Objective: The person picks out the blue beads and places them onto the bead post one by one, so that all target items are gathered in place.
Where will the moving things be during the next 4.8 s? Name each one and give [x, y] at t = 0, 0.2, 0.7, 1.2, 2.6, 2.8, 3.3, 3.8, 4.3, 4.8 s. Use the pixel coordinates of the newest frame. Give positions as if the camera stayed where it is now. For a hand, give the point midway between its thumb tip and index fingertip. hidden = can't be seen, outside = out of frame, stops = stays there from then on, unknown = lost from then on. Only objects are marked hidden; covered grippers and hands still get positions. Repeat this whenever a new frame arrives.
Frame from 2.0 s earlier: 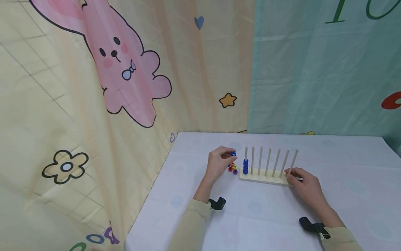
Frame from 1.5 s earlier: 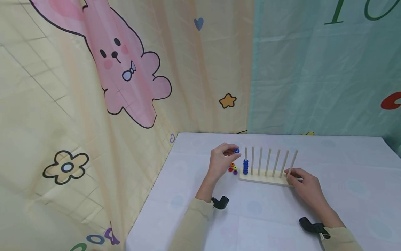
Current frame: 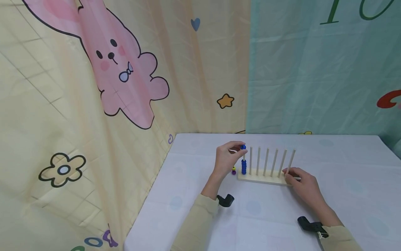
blue bead: [244, 147] [244, 147] [244, 148] [244, 150] [244, 151] [245, 152] [245, 153] [244, 153] [244, 156] [244, 158]
left hand: [245, 147] [246, 147] [246, 148] [246, 150] [246, 151] [247, 151] [247, 152] [246, 153] [246, 155] [246, 157]

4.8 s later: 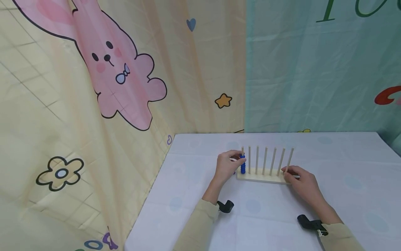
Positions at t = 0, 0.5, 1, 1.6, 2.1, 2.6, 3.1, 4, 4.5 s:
left hand: [244, 156] [244, 159] [245, 159] [243, 158] [232, 154] [224, 159] [224, 164] stops

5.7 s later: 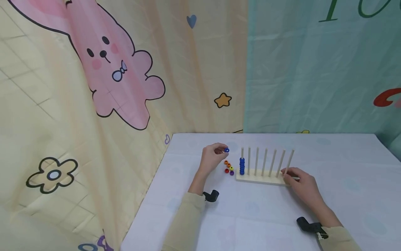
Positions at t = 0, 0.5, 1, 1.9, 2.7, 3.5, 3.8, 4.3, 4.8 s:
blue bead: [227, 150] [228, 149] [229, 148] [237, 147] [242, 148] [243, 148] [243, 148] [243, 151] [243, 152]
left hand: [227, 151] [228, 150] [229, 149] [238, 148] [243, 148] [243, 149] [244, 150] stops

